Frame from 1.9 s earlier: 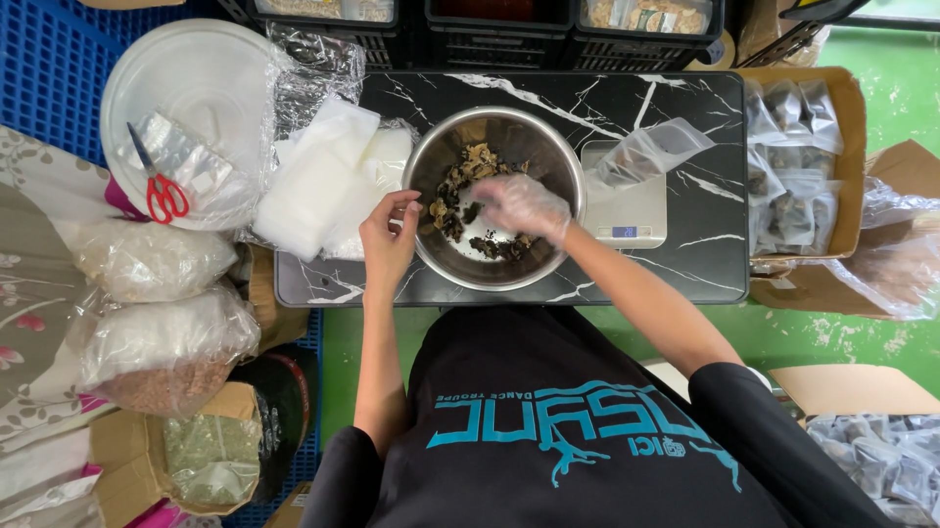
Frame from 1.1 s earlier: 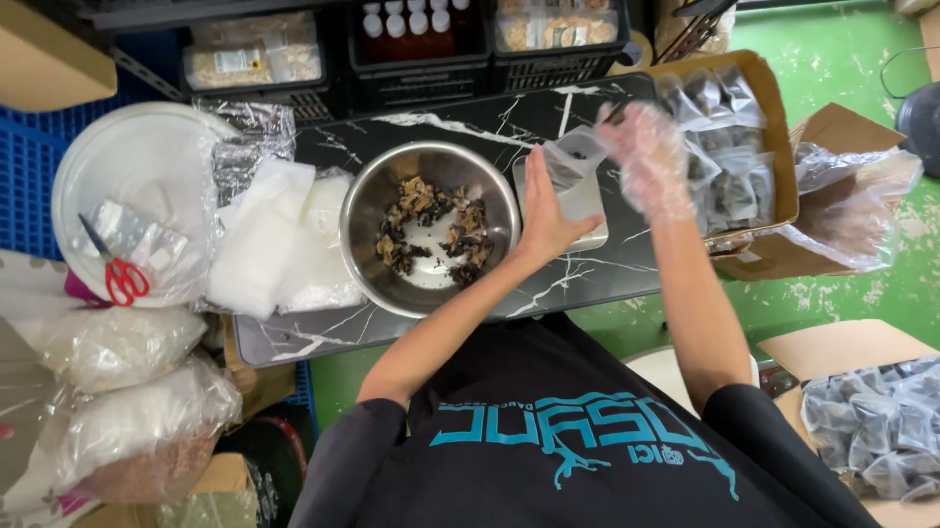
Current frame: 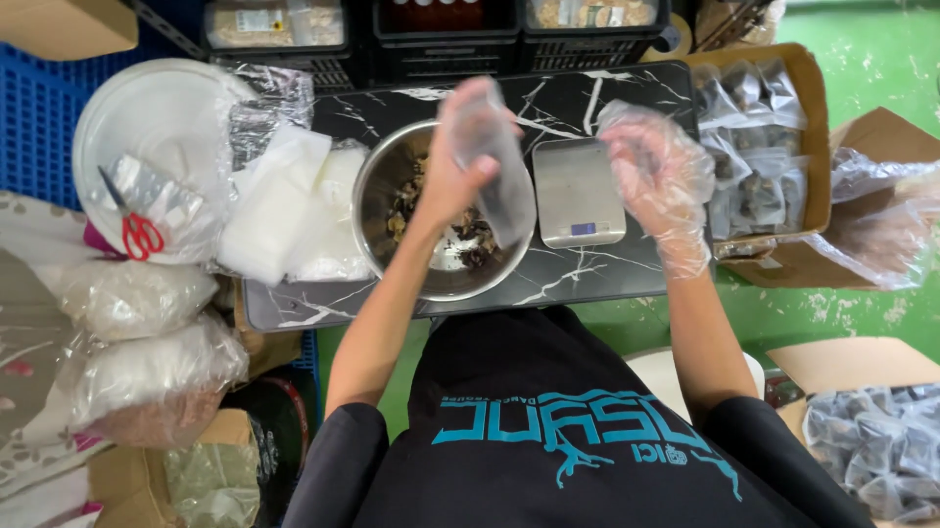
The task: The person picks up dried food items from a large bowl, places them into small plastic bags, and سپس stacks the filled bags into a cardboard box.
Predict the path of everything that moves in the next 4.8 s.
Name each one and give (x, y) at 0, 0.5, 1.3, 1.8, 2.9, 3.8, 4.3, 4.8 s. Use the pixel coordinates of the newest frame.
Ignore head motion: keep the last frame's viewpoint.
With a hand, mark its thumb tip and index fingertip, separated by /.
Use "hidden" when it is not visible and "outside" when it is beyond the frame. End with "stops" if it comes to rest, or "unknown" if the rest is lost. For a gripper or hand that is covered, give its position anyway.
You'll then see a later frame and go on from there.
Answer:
translucent zip pouch: (492, 166) (413, 166) (427, 187) (428, 188) (592, 146) (594, 157) (594, 157) (607, 156)
small clump of dried mushrooms: hidden hidden hidden hidden hidden hidden (640, 125) (615, 152)
left hand: (512, 173)/(502, 94) (454, 207)/(412, 108) (478, 218)/(422, 141) (471, 218)/(419, 133) (397, 153)/(399, 131) (363, 191)/(362, 176) (518, 203)/(497, 149) (632, 195)/(562, 115)
right hand: (614, 143)/(599, 142) (440, 199)/(418, 179) (432, 147)/(431, 144) (421, 172)/(445, 187) (610, 145)/(608, 136) (409, 197)/(417, 183) (656, 113)/(662, 124) (644, 119)/(656, 124)

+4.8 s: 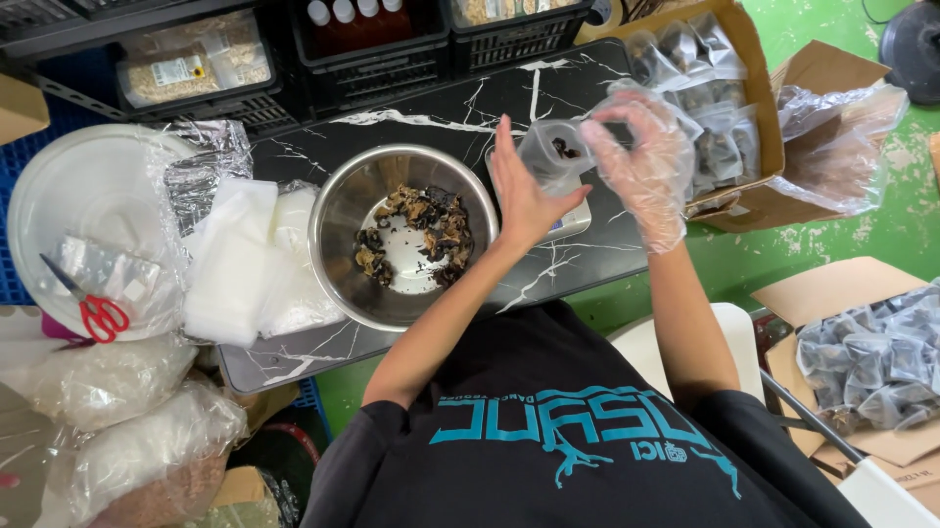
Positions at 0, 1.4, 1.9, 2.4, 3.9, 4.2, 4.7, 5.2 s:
translucent zip pouch: (557, 155) (522, 195) (520, 231) (502, 253) stops
left hand: (589, 188)/(503, 121) (537, 216)/(536, 162) (557, 251)/(540, 203) (540, 269)/(518, 223) (513, 281)/(520, 215) (522, 273)/(530, 213) (519, 263)/(526, 209) (529, 258)/(534, 206)
right hand: (584, 120)/(597, 120) (554, 231)/(546, 219) (561, 238)/(558, 216) (536, 262)/(509, 220) (579, 228)/(569, 213) (562, 217)/(559, 202) (565, 237)/(562, 206) (558, 216)/(552, 197)

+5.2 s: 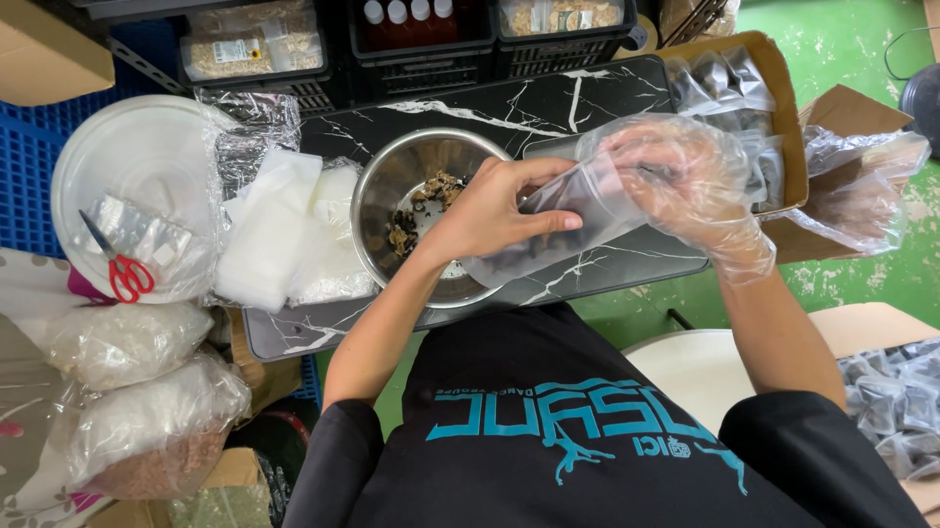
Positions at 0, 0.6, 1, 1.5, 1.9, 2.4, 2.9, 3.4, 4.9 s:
translucent zip pouch: (562, 216) (556, 211) (565, 215) (569, 228) (568, 229) (578, 234) (583, 228) (578, 198) (575, 208)
left hand: (580, 224)/(589, 176) (569, 221)/(579, 171) (575, 212)/(588, 180) (577, 224)/(592, 181) (580, 221)/(593, 181) (585, 221)/(597, 190) (578, 201)/(570, 217) (569, 157)/(579, 152) (561, 201)/(560, 215)
right hand: (616, 181)/(609, 165) (615, 172)/(610, 183) (629, 191)/(628, 207) (615, 186)/(611, 184) (605, 178)/(606, 183) (599, 195)/(599, 187) (623, 173)/(599, 170) (617, 152)/(603, 154) (592, 221)/(575, 190)

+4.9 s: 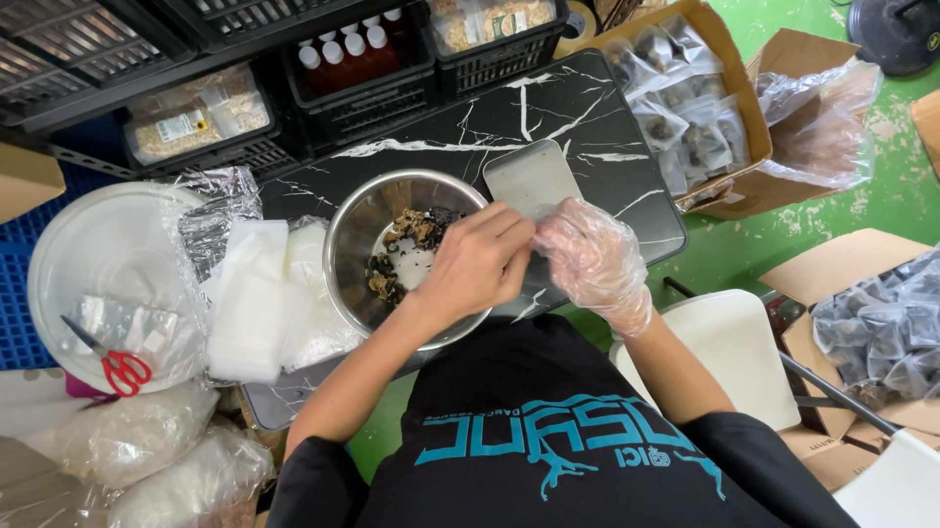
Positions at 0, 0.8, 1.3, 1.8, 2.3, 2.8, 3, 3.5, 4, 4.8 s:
translucent zip pouch: (538, 243) (569, 255) (579, 239) (598, 81) (590, 88) stops
translucent zip pouch: hidden hidden hidden (260, 269) (253, 256) (408, 152) (381, 166) (371, 230) (370, 238) (368, 218)
left hand: (524, 235)/(527, 247) (541, 251)/(536, 252) (554, 218)/(533, 209) (304, 302)/(247, 297) (279, 267)/(242, 269) (448, 217)/(401, 174) (441, 213)/(418, 194) (462, 234)/(446, 232) (435, 230)/(432, 243) (431, 214)/(428, 221)
right hand: (558, 249)/(535, 223) (594, 216)/(593, 236) (622, 187)/(633, 197) (644, 63)/(637, 74) (613, 90)/(622, 65) (447, 197)/(442, 177) (434, 210)/(421, 203) (446, 251)/(429, 237) (438, 235)/(434, 236) (443, 238)/(436, 249)

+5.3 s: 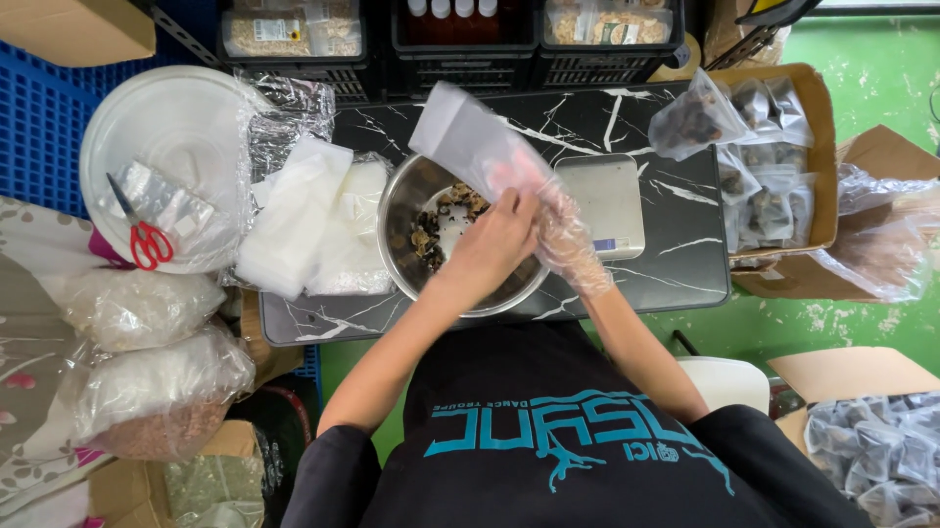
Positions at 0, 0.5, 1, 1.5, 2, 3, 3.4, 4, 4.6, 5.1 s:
translucent zip pouch: (477, 147) (515, 178) (509, 182) (504, 195) (443, 179) (448, 191) (420, 191) (429, 210) (423, 208) (422, 215)
dark dried mushroom clump: hidden hidden hidden hidden hidden (466, 166) (411, 211) (415, 211) (415, 218) (413, 226)
tan dried mushroom piece: hidden hidden hidden hidden hidden hidden (466, 189) (466, 189) (472, 178) (475, 170)
left hand: (521, 227)/(525, 208) (469, 160)/(461, 159) (451, 168)/(438, 150) (441, 202)/(432, 194) (477, 187)/(446, 145) (482, 224)/(431, 156) (457, 213)/(397, 153) (475, 227)/(408, 165) (469, 232)/(400, 160) (461, 237)/(398, 170)
right hand: (520, 199)/(507, 163) (524, 212)/(540, 180) (528, 228)/(541, 188) (532, 226)/(535, 188) (478, 175)/(468, 171) (467, 182)/(465, 148) (478, 231)/(486, 221) (494, 190)/(496, 156) (469, 179)/(472, 181) (481, 183)/(483, 160)

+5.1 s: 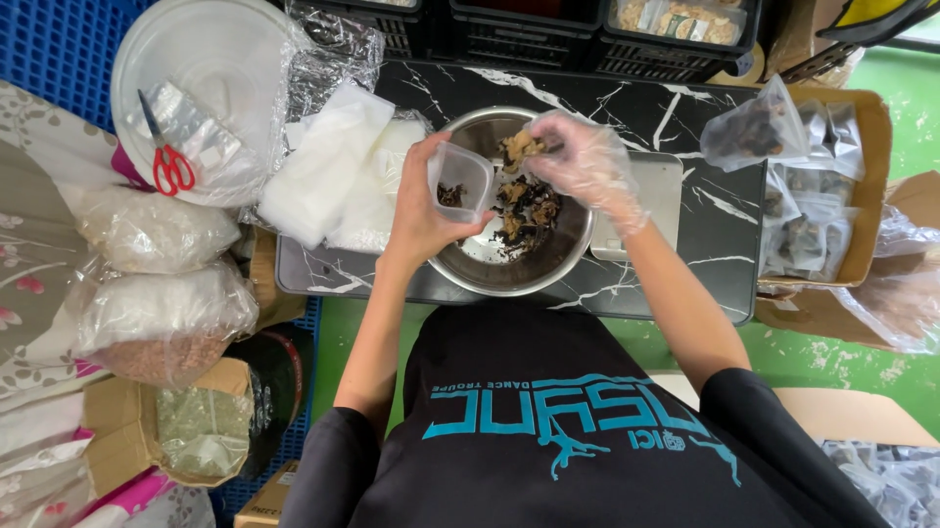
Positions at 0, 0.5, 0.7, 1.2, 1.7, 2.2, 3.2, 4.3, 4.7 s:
translucent zip pouch: (460, 183) (501, 171) (485, 202) (496, 234) (491, 228) (498, 276) (419, 229) (489, 263) (491, 265)
tan dried mushroom piece: (520, 147) (495, 167) (498, 189) (505, 250) (472, 249) (509, 299) hidden hidden hidden
left hand: (495, 213)/(444, 132) (532, 209)/(493, 118) (485, 209)/(498, 125) (470, 166)/(565, 190) (507, 141)/(530, 164) (503, 196)/(569, 208) (374, 194)/(441, 150) (492, 194)/(532, 198) (514, 193)/(527, 176)
right hand: (524, 161)/(531, 137) (507, 181)/(510, 132) (538, 140)/(539, 116) (546, 160)/(525, 166) (530, 197)/(497, 186) (534, 205)/(521, 215) (554, 205)/(556, 207) (533, 201)/(505, 186) (534, 206)/(508, 204)

